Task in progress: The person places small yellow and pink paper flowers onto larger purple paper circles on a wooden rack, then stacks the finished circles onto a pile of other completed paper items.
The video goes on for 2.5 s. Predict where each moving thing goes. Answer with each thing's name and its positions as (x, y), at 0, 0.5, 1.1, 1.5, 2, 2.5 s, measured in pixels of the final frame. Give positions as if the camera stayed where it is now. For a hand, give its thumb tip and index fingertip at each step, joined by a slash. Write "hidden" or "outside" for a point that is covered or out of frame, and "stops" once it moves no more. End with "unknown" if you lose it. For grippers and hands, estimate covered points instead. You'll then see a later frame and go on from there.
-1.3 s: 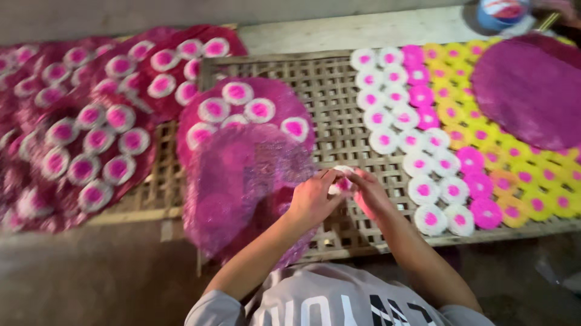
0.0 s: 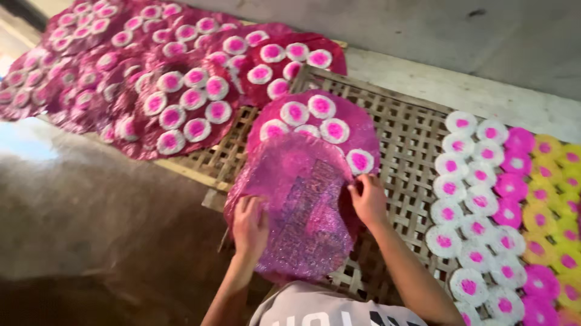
translucent purple circle sheet: (295, 205) (457, 190) outside stops
pink paper flower: hidden (358, 217) (358, 217) (352, 213) (355, 218) (412, 266)
left hand: (265, 209)/(265, 200) (279, 175)/(269, 162) (271, 172)/(258, 161) (336, 196)/(348, 184) (344, 199)/(360, 190) (375, 219)/(382, 216)
right hand: (349, 186)/(358, 180) (560, 202)/(562, 204) unknown

